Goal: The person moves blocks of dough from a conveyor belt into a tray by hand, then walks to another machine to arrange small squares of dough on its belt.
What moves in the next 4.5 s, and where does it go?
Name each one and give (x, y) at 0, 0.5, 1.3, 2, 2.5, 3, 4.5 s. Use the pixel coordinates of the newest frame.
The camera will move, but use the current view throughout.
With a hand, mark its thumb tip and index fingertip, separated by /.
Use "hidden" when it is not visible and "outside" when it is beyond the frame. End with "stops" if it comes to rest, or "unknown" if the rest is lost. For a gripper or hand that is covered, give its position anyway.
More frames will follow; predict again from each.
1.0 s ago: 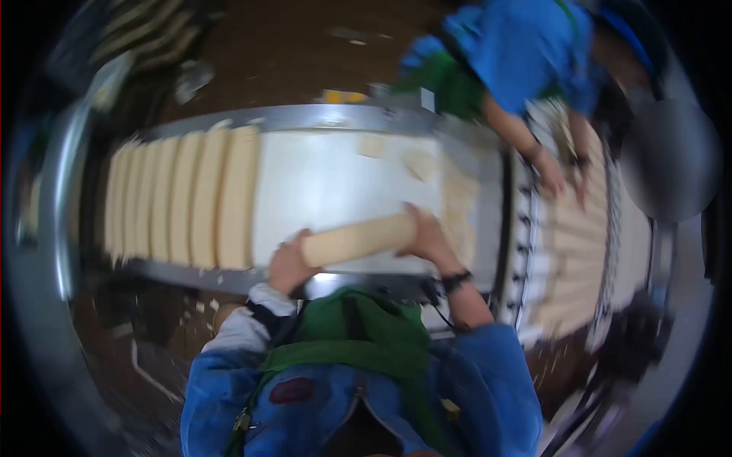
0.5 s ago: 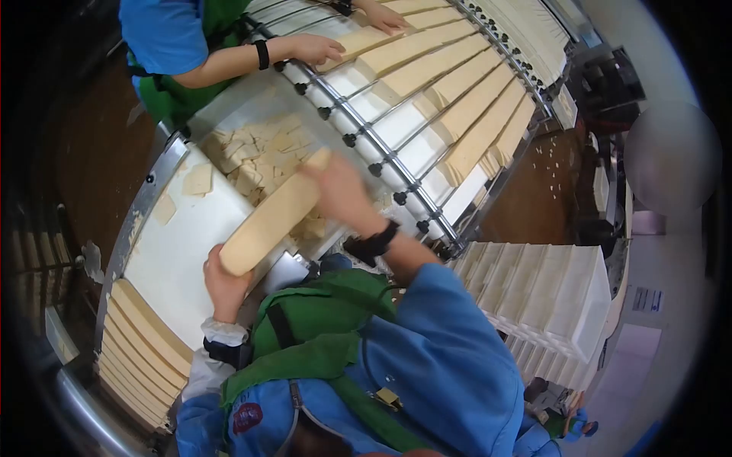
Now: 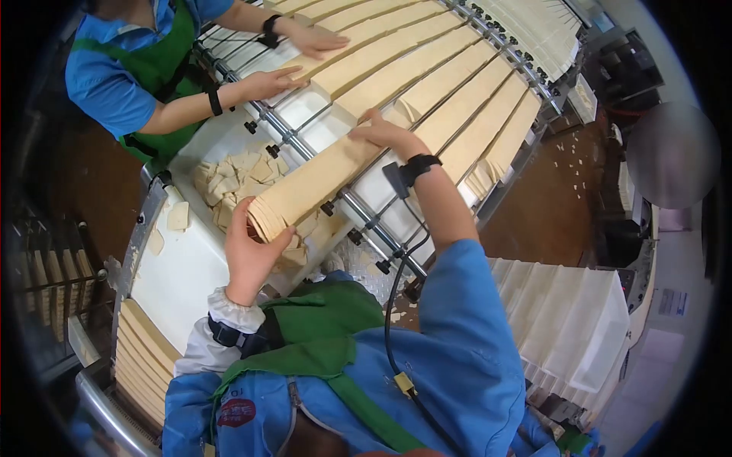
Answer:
long block of stacked dough sheets: (315, 183) (346, 164) (343, 153) (371, 132) stops
long block of stacked dough sheets: (144, 351) (144, 351) (144, 351) (144, 351) (144, 351) (156, 343) (210, 279)
left hand: (287, 230)/(256, 198) (315, 204)/(284, 176) (295, 205)/(282, 178) (258, 260)/(239, 234) (207, 327)/(195, 320) (185, 372)/(175, 377) (201, 318)/(183, 304)
right hand: (352, 137)/(364, 118) (367, 127)/(395, 113) (315, 189)/(335, 144) (385, 170)/(426, 142) (226, 240)/(210, 216) (135, 337)/(121, 324) (225, 257)/(210, 245)

